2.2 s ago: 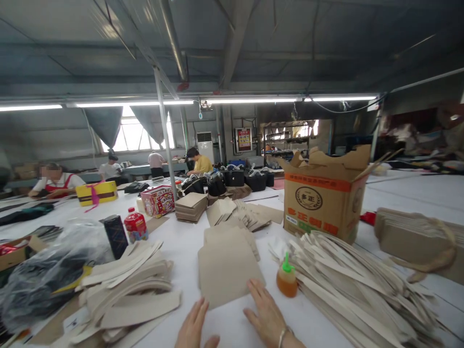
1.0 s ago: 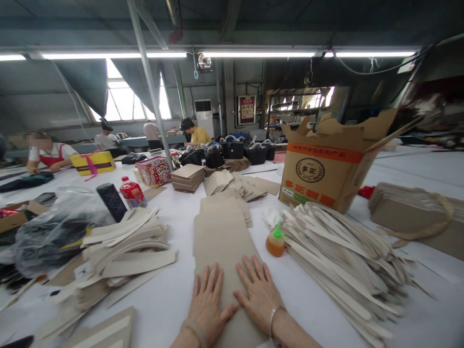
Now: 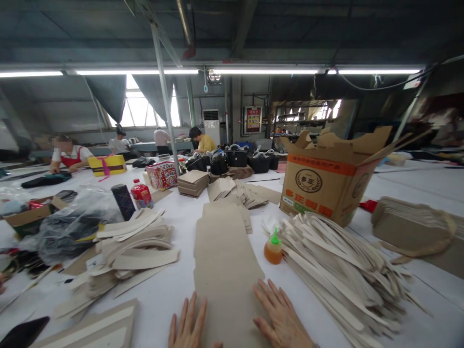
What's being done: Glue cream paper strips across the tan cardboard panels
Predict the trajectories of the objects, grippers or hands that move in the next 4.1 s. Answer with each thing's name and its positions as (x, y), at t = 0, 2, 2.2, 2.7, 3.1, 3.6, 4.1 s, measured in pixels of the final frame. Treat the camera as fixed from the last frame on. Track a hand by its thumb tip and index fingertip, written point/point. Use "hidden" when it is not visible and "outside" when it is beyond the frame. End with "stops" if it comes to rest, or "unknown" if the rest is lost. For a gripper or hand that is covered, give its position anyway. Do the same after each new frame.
stack of tan cardboard panels: (226, 278) (228, 279) (228, 269) (227, 267) (226, 264) (225, 266) (229, 277)
left hand: (216, 342)/(205, 303) (215, 326)/(204, 297) (213, 285)/(207, 272) (210, 260)/(211, 252) (211, 245)/(207, 241) (211, 243)/(208, 241) (209, 241)/(206, 237)
right hand: (255, 319)/(252, 290) (260, 300)/(257, 281) (246, 270)/(242, 264) (250, 272)/(247, 271) (250, 271)/(247, 270) (251, 273)/(248, 271) (252, 269)/(249, 267)

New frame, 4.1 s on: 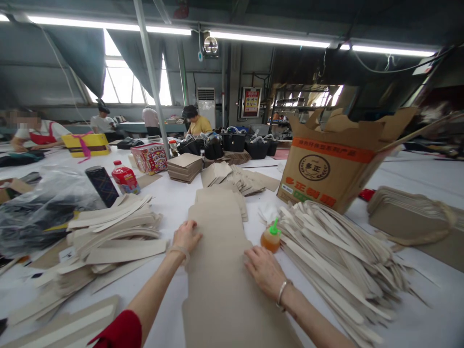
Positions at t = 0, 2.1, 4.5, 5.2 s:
stack of tan cardboard panels: (223, 271) (230, 300) (232, 311) (232, 311)
amber glue bottle with green nozzle: (270, 240) (270, 240) (274, 250) outside
left hand: (202, 232)/(198, 227) outside/(197, 342) outside outside
right hand: (249, 264)/(246, 261) (278, 302)/(279, 304) (273, 258)/(273, 244) outside

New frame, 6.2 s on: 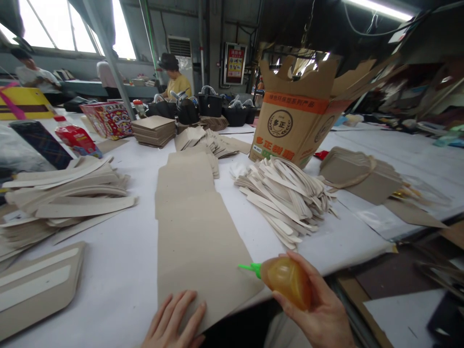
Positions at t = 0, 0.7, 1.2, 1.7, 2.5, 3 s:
amber glue bottle with green nozzle: (283, 278) (275, 277) (277, 277) (283, 280) (244, 286) (211, 305)
right hand: (280, 294)/(289, 255) (270, 289)/(276, 255) (270, 289)/(277, 255) (278, 293)/(283, 259) (244, 293)/(254, 257) (204, 320)/(216, 274)

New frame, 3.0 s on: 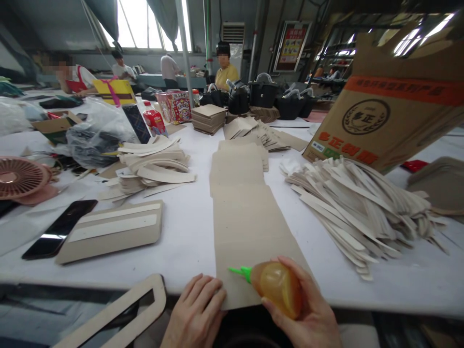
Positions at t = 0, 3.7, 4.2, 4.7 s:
amber glue bottle with green nozzle: (276, 286) (316, 240) (313, 241) (284, 224)
right hand: (268, 295)/(280, 260) (311, 243)/(332, 232) (306, 248)/(322, 231) (287, 224)/(292, 218)

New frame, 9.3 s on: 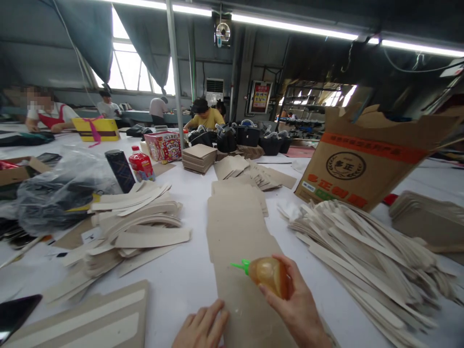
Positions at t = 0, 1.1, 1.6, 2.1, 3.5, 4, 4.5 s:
amber glue bottle with green nozzle: (268, 275) (283, 258) (302, 255) (284, 258) (286, 239) (283, 241) (269, 235)
left hand: (219, 340)/(228, 315) (206, 303)/(225, 287) unknown
right hand: (264, 284)/(272, 257) (288, 255)/(291, 251) (297, 254)/(312, 247) (279, 257)/(292, 250) (282, 243)/(291, 229) (279, 246)/(288, 231) (268, 236)/(277, 227)

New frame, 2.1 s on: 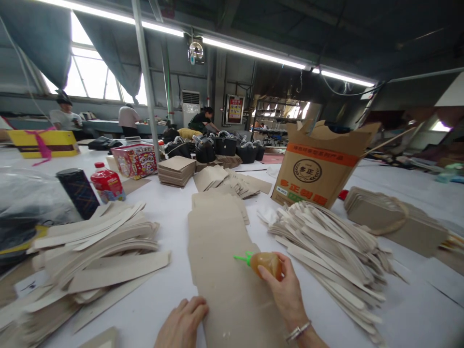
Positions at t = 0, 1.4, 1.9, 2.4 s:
amber glue bottle with green nozzle: (265, 265) (266, 245) (264, 248) (250, 244)
right hand: (261, 266)/(272, 255) (263, 250)/(270, 235) (260, 254)/(267, 237) (249, 246)/(257, 235)

